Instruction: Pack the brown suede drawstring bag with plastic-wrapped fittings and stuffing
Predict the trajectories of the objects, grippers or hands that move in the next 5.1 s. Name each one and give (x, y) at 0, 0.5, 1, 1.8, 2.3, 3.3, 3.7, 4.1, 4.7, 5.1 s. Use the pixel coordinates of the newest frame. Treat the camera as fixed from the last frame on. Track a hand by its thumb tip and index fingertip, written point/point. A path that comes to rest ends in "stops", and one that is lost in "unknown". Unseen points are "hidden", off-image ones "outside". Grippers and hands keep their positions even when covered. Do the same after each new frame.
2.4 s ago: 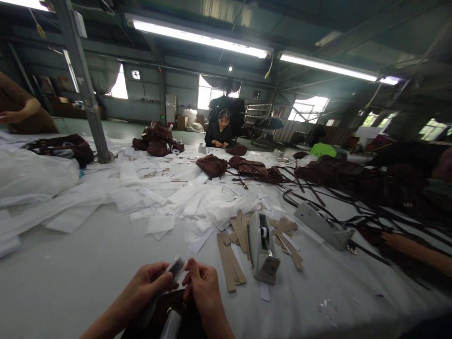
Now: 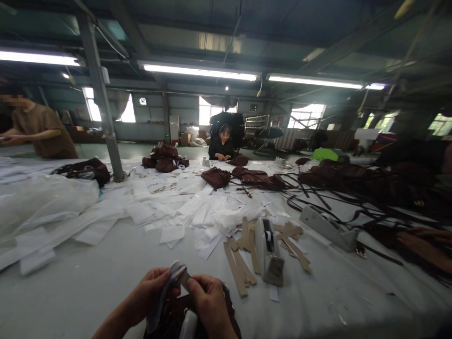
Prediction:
brown suede drawstring bag with wrapped straps: (184, 315) (185, 315) (183, 319) (170, 332) (167, 333) (161, 338) (165, 336) stops
cardboard strip: (185, 280) (186, 291) (189, 300) (182, 280) (182, 286) (176, 275) (181, 271) (176, 271) (180, 271) (181, 272)
left hand: (174, 270)/(181, 279) (177, 284)/(184, 288) (178, 296)/(186, 296) (176, 296)/(184, 296) (178, 286)/(181, 288) (178, 290)/(181, 289) (178, 286)/(184, 288) (177, 288)/(181, 290) (183, 266)/(177, 281) (185, 270)/(180, 288)
right hand: (187, 276)/(182, 286) (185, 282)/(179, 290) (188, 292)/(186, 299) (184, 292)/(185, 305) (189, 280)/(188, 281) (183, 286)/(178, 286) (180, 278)/(182, 280) (186, 285)/(177, 274) (186, 287)/(180, 282) (186, 294)/(179, 289)

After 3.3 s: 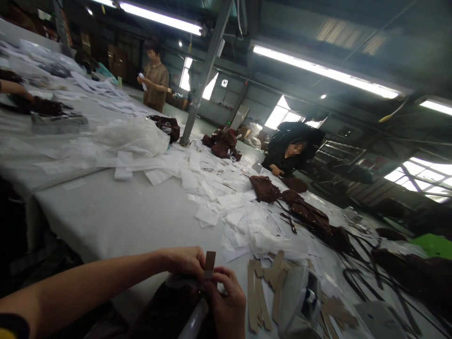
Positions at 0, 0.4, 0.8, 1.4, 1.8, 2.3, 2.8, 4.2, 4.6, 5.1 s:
brown suede drawstring bag with wrapped straps: (180, 311) (183, 312) (182, 312) (183, 312) (182, 311) (184, 307) (183, 309) (196, 307) (196, 305) (212, 321)
cardboard strip: (209, 266) (214, 266) (208, 261) (210, 263) (211, 265) (211, 264) (213, 266) (214, 275) (209, 258) (216, 269)
left hand: (208, 283)/(209, 283) (207, 278)/(210, 284) (205, 279)/(207, 283) (215, 261)/(206, 271) (215, 266)/(206, 279) (205, 277)/(209, 279) (206, 285)/(209, 287) (216, 265)/(208, 272) (214, 256)/(206, 268) (216, 267)/(209, 279)
right hand: (210, 281)/(207, 278) (211, 272)/(211, 274) (212, 282)/(208, 265) (210, 281)/(207, 273) (207, 288)/(203, 278) (207, 283)/(205, 276) (212, 275)/(221, 249) (225, 287)/(221, 286) (222, 305)/(215, 307) outside

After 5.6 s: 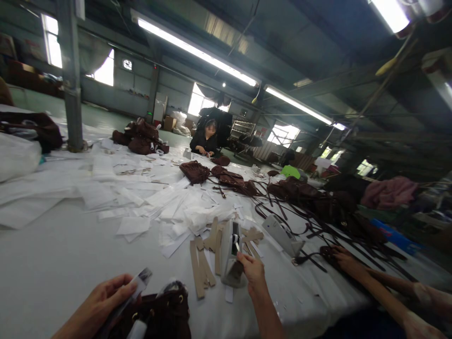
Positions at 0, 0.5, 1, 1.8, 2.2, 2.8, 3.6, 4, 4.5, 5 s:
brown suede drawstring bag with wrapped straps: (150, 317) (150, 320) (141, 324) (136, 335) (143, 331) (145, 333) (159, 326) (159, 322) (161, 328) (139, 337)
cardboard strip: (143, 279) (144, 276) (149, 279) (153, 283) (153, 284) (149, 283) (143, 281) (139, 282) (141, 294) (133, 261)
piece of clear tape: (237, 248) (237, 271) (212, 276) (152, 288) (152, 290) (162, 284) hidden hidden hidden hidden
left hand: (139, 281)/(138, 295) (142, 277)/(141, 291) (149, 274)/(146, 290) (150, 282)/(150, 297) (152, 280)/(147, 296) (150, 280)/(152, 293) (144, 292)/(143, 290) (139, 291)/(140, 286) (139, 297)/(146, 280) (134, 257)/(140, 256)
right hand: (238, 249)/(237, 255) (236, 270)/(232, 278) unknown

